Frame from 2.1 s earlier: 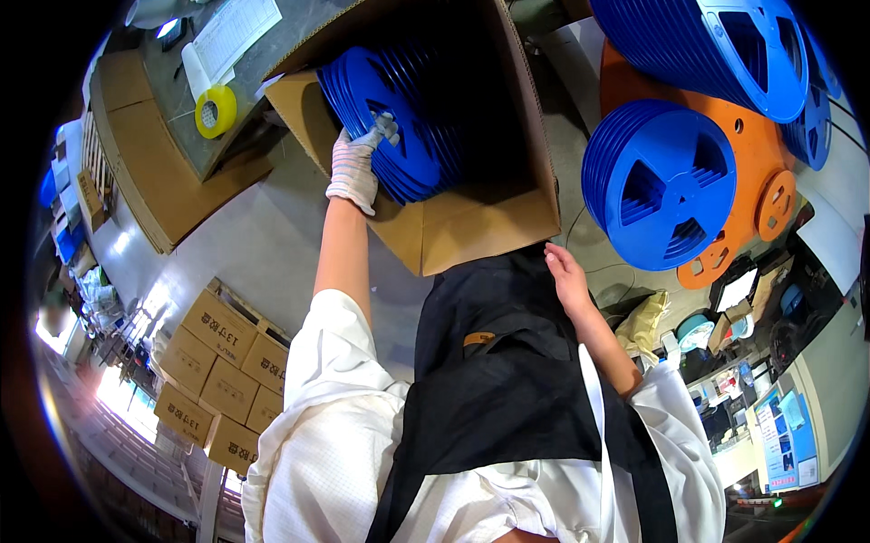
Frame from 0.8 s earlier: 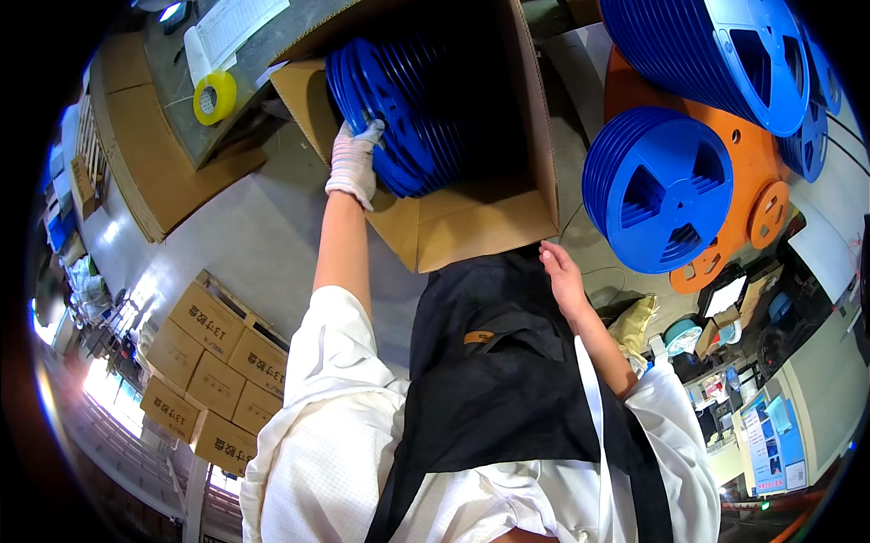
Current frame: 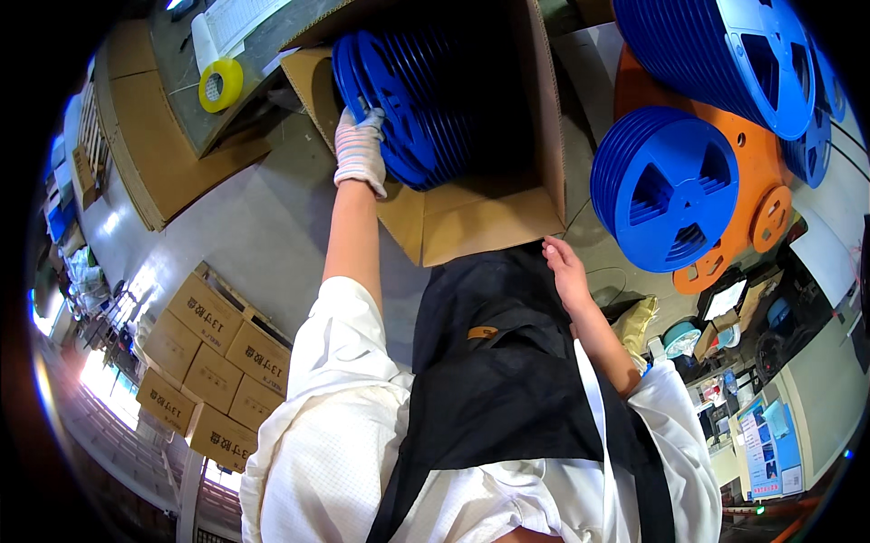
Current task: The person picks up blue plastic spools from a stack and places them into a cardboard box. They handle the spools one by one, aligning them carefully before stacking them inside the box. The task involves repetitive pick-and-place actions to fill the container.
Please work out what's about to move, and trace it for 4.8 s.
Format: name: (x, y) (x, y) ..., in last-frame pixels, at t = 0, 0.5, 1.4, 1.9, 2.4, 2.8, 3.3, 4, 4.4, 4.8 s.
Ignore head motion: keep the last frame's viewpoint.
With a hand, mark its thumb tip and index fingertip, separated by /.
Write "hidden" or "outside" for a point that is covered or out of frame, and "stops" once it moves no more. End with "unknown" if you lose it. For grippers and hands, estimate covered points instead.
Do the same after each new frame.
bunch of blue plastic spools: (383, 109) (367, 110) (389, 76) (389, 76) (389, 76) (389, 76) hidden hidden hidden hidden
bunch of blue plastic spools: (674, 193) (674, 193) (676, 192) (673, 177) (696, 193) (772, 314) (559, 325) (510, 284) (518, 316) (297, 401)
blue plastic spool: hidden hidden hidden hidden (687, 201) (756, 341) (534, 428) (468, 406) (499, 538) (541, 413)
left hand: (378, 110)/(369, 101) (361, 112)/(354, 102) (426, 253)/(416, 235) (453, 324)/(441, 312) (475, 326)/(463, 313) (477, 303)/(464, 284) (370, 299)/(354, 285) (316, 309)/(295, 290) (509, 332)/(418, 240) (308, 434)/(322, 376)
right hand: (549, 247)/(546, 239) (549, 248)/(546, 239) (605, 202)/(636, 186) (589, 159)/(608, 150) (620, 181)/(642, 170) (727, 328)/(738, 310) (703, 485)/(688, 479) (675, 523)/(658, 493) outside/(493, 499) (563, 456)/(576, 390)

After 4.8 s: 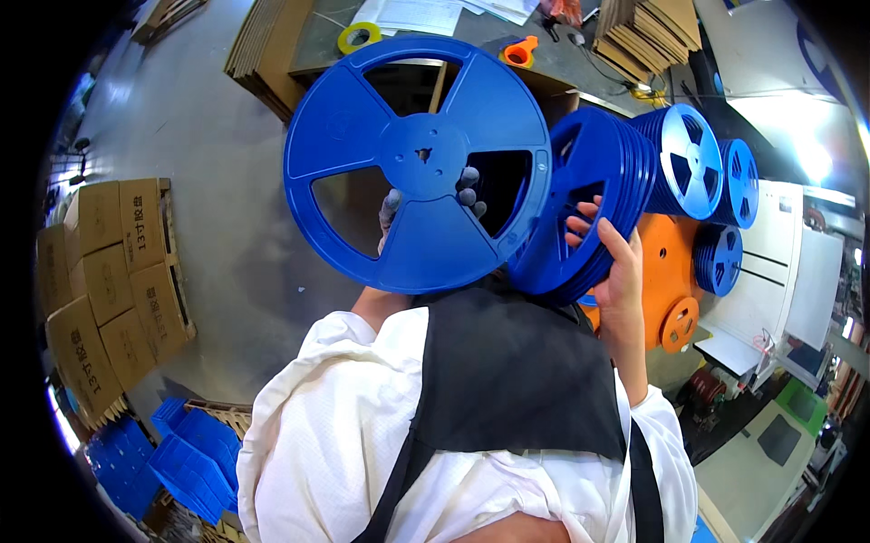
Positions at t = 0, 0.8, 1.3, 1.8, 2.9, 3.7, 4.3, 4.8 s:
bunch of blue plastic spools: (421, 160) (314, 171) (356, 155) (450, 138) (342, 170) (419, 147) (439, 157) (461, 153)
blue plastic spool: (587, 204) (602, 166) (576, 157) (576, 137) (621, 181) (607, 150) (628, 188) (614, 216)
left hand: (399, 190)/(457, 157) (327, 179)/(340, 150) (383, 170)/(385, 143) (464, 154)/(506, 155) (349, 172)/(387, 151) (445, 178)/(455, 162) (433, 196)/(461, 186) (452, 191)/(464, 188)
right hand: (604, 220)/(600, 200) (686, 247)/(683, 215) (664, 219)/(658, 188) (552, 217)/(558, 174) (706, 270)/(697, 232) (630, 211)/(614, 173) (669, 241)/(655, 209) (663, 248)/(646, 225)

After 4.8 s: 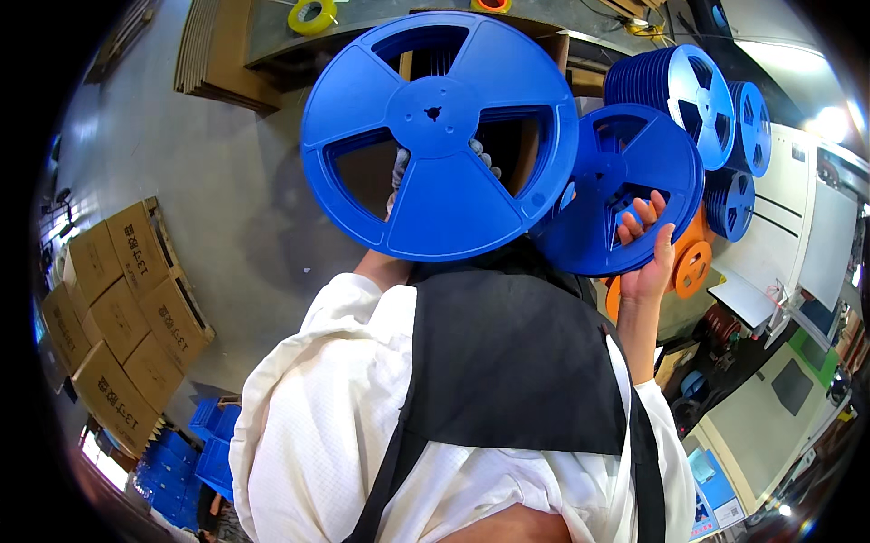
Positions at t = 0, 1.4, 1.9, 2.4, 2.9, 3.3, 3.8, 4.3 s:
bunch of blue plastic spools: (436, 129) (430, 84) (430, 84) hidden hidden hidden hidden hidden
blue plastic spool: (620, 187) (551, 175) (566, 175) (589, 147) (593, 135) (435, 115) (482, 119) (511, 138)
blue plastic spool: hidden (568, 180) (590, 184) (588, 155) (593, 147) (666, 199) (614, 216) (644, 209)
left hand: (434, 172)/(449, 163) (381, 135)/(393, 123) (406, 192)/(409, 187) (434, 126)/(436, 103) (568, 179)/(536, 101) (403, 152)/(480, 115) (455, 154)/(512, 122) (522, 184)/(483, 111)
right hand: (675, 227)/(656, 197) (579, 205)/(565, 194) (620, 200)/(608, 189) (669, 245)/(660, 215) (665, 251)/(644, 206) (698, 263)/(688, 237) (585, 222)/(599, 217) (626, 185)/(593, 167)

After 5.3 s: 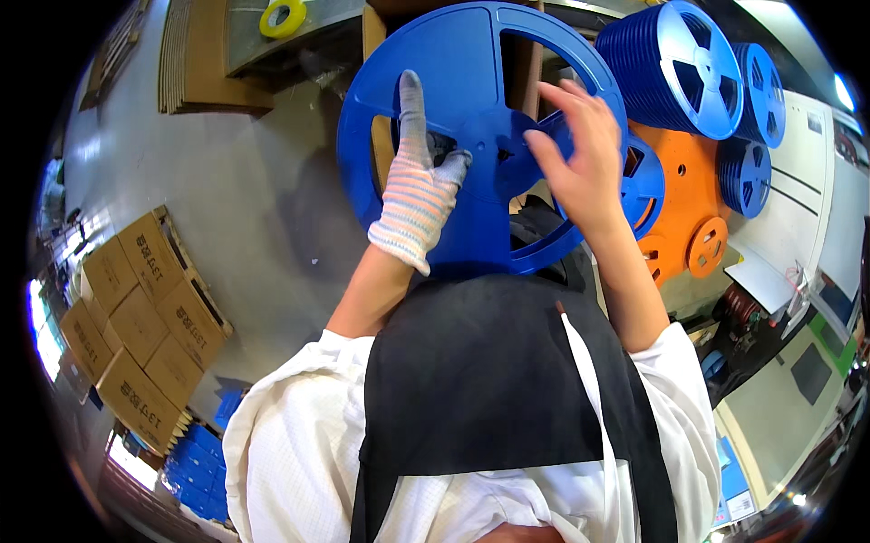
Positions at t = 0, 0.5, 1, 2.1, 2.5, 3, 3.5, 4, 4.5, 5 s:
blue plastic spool: (481, 143) (462, 143) (466, 147) (446, 145) (432, 110) (487, 81) (388, 115) (369, 107) (377, 139) (380, 98)
left hand: (461, 155)/(408, 80) (444, 178)/(383, 91) (447, 176)/(389, 87) (404, 146)/(336, 90) (392, 125)/(329, 95) (369, 133)/(371, 83) (394, 123)/(461, 95) (362, 124)/(403, 83) (393, 160)/(387, 147) (391, 115)/(388, 112)
right hand: (541, 133)/(551, 95) (497, 130)/(497, 117) (499, 133)/(502, 117) (608, 148)/(633, 113) (587, 162)/(541, 142) (612, 148)/(591, 132) (453, 272)/(429, 151) (614, 163)/(594, 143) (490, 136)/(485, 130) (408, 85)/(396, 65)

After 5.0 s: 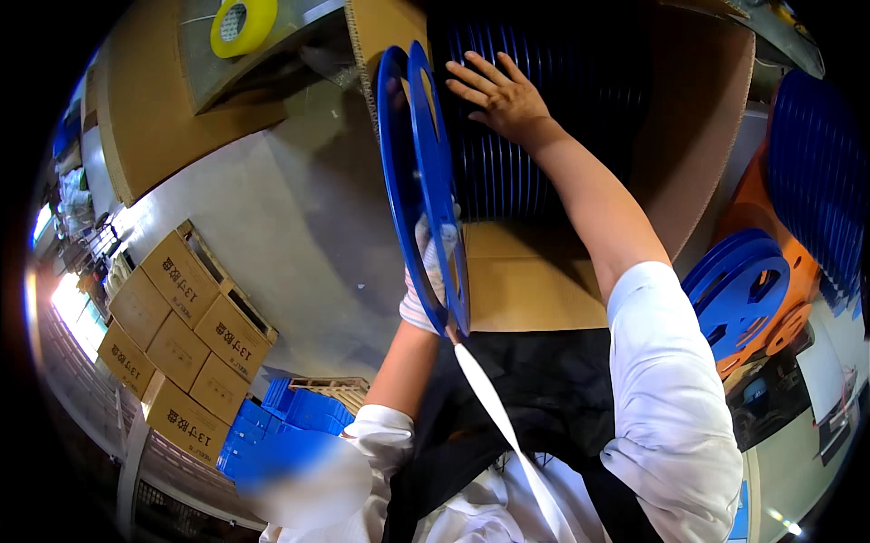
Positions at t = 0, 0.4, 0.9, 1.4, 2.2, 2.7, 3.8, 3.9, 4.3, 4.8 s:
blue plastic spool: (424, 190) (416, 145) (428, 179) stops
left hand: (450, 226)/(443, 201) (454, 167)/(440, 146) (434, 221)/(415, 204) (446, 295)/(433, 275) (438, 316)/(425, 301) (454, 318)/(446, 306) stops
right hand: (471, 115)/(447, 82) (476, 115)/(452, 82) (658, 225)/(696, 213) (628, 275)/(638, 262) (583, 245)/(597, 215) (586, 182)/(591, 161) (566, 174)/(561, 169) (564, 174)/(560, 169) (550, 173)/(543, 167) (533, 173)/(528, 168)

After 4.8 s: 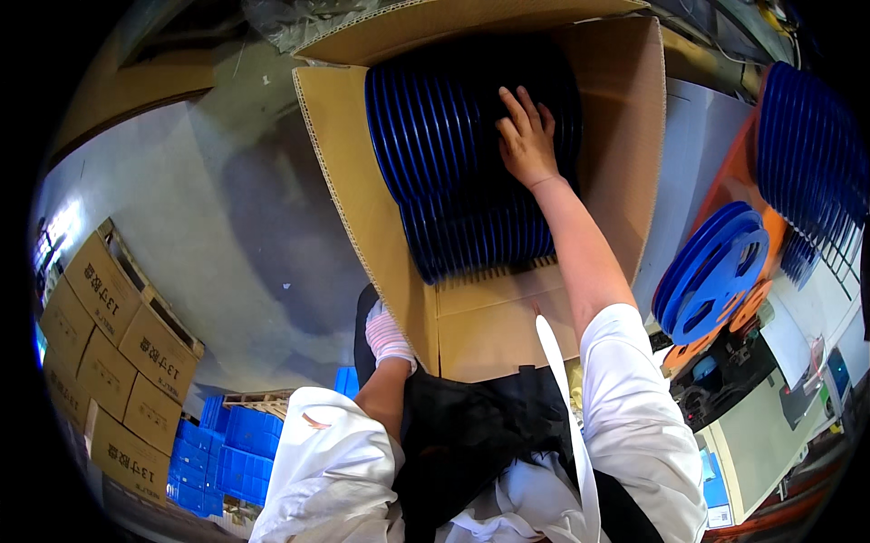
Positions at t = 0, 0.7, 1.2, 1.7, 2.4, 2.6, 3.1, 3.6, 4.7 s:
cardboard box: (483, 183) (483, 183) (483, 183) (483, 183) (483, 183) (483, 183) (483, 183) (483, 183) (532, 179)
left hand: (401, 310)/(395, 301) (406, 310)/(398, 298) (406, 313)/(397, 297) (402, 313)/(396, 293) (406, 312)/(395, 290) (405, 311)/(396, 290) (397, 301)/(387, 279) (303, 120)/(252, 80) (386, 73)/(392, 26)
right hand: (503, 135)/(498, 129) (480, 140)/(472, 135) (463, 140)/(454, 137) (445, 143)/(434, 141) (426, 151)/(421, 147) (412, 155)/(413, 143) (450, 183)/(440, 156) (545, 326)/(555, 323) (534, 228)/(536, 217)

